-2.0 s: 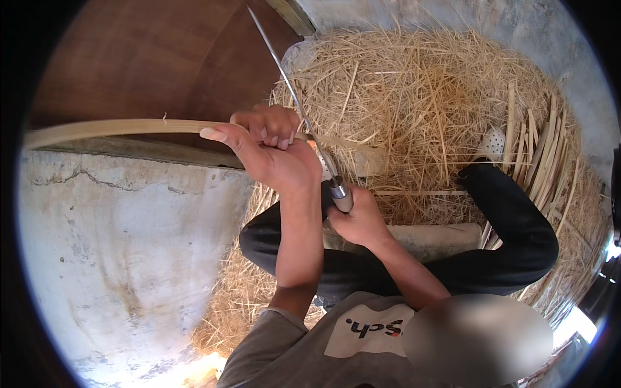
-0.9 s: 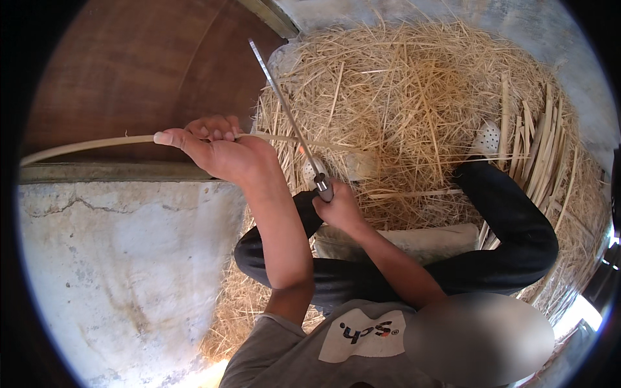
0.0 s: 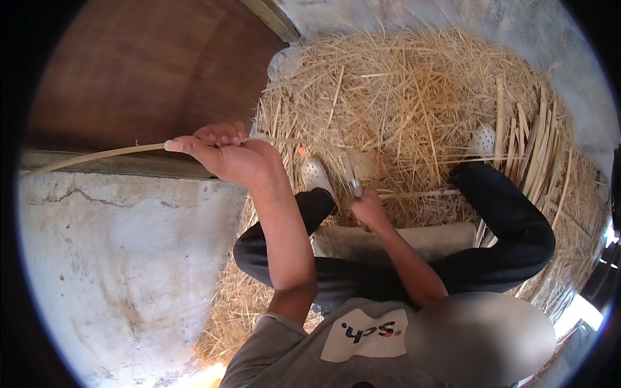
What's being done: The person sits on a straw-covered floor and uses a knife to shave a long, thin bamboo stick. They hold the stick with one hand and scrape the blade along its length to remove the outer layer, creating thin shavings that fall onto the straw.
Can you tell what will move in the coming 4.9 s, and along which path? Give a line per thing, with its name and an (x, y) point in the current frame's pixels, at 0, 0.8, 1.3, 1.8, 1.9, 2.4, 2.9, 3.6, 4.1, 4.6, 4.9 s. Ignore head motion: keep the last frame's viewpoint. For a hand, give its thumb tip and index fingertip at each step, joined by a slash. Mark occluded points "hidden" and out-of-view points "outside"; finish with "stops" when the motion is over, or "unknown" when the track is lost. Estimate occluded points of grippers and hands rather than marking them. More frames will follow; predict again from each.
long thin bamboo strip: (272, 140) (270, 127) (265, 123) (247, 126) (251, 131) (247, 146) (252, 162) (277, 164) (284, 155) (276, 149) (262, 143)
machete with metal collar: (347, 163) (348, 156) (374, 175) (358, 164) (361, 163) (349, 173) (357, 177) (365, 180) (330, 172) (341, 165) (382, 175)
left hand: (170, 151)/(216, 146) (161, 130)/(204, 132) (165, 117)/(201, 114) (167, 117)/(199, 123) (164, 118)/(197, 124) (159, 143)/(203, 144) (160, 174)/(205, 168) (176, 171)/(230, 166) (177, 155)/(232, 159) (171, 153)/(224, 155) (164, 144)/(210, 147)
right hand: (346, 203)/(350, 202) (366, 195)/(369, 196) (384, 206)/(388, 200) (380, 201)/(383, 197) (384, 201)/(387, 198) (358, 209)/(363, 208) (350, 208)/(353, 209) (366, 220)/(369, 219) (340, 219)/(345, 222) (349, 209)/(352, 205) (382, 202)/(387, 196)

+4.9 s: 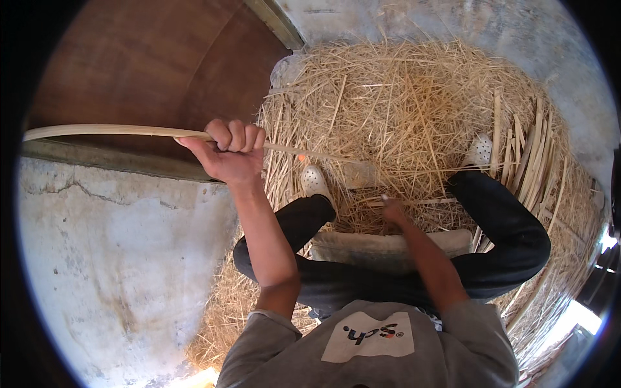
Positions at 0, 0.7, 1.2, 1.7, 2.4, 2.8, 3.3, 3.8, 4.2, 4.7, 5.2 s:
long thin bamboo strip: (271, 146) (186, 162) (228, 141) (296, 139) (286, 166) (290, 173) (313, 183) (304, 156) (241, 124) (190, 84) (339, 141)
machete with metal collar: (378, 182) (378, 173) (529, 160) (528, 297) (492, 280) (496, 277) hidden hidden hidden hidden hidden
red utility knife: hidden hidden (466, 303) (466, 303) (466, 303) (476, 296) (505, 272) (434, 188) (372, 180) (480, 100) (384, 125)
left hand: (175, 142)/(220, 148) (74, 228)/(99, 211) (124, 237)/(143, 226) (154, 220)/(177, 215) (163, 236)/(189, 235) (178, 239)/(200, 237) (207, 246)/(225, 243) (271, 231)/(288, 193) (205, 108)/(243, 94) (185, 89)/(237, 66) (344, 188)/(356, 156)
right hand: (379, 208)/(384, 203) (393, 208)/(397, 204) (539, 233)/(545, 227) (505, 311)/(504, 313) (471, 299)/(479, 299) (461, 280)/(463, 277) (482, 241)/(486, 231) (425, 120)/(415, 131) (364, 146)/(350, 152) (453, 63)/(427, 46) (372, 139)/(387, 113)

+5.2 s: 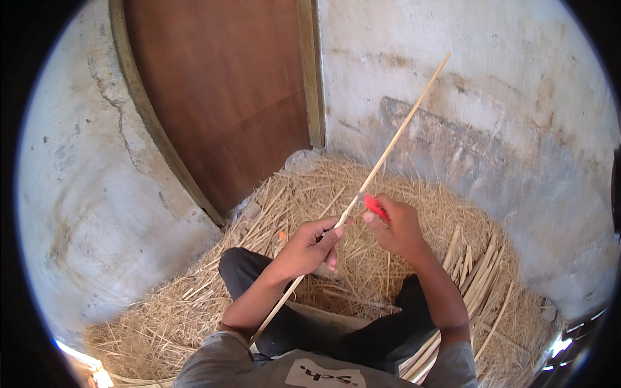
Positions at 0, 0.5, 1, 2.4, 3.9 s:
long thin bamboo strip: (349, 209) (343, 244) (332, 249) (324, 273) (309, 262)
red utility knife: (376, 207) (366, 227) (356, 240) (371, 195) (328, 249)
left hand: (343, 232)/(353, 222) (339, 262)/(337, 263) (328, 269)/(328, 270) (316, 285)/(321, 274) (304, 283)/(306, 278)
right hand: (366, 215)/(376, 207) (354, 233)/(379, 234) (346, 243)/(371, 241) (350, 203)/(369, 212) (324, 243)/(346, 245)

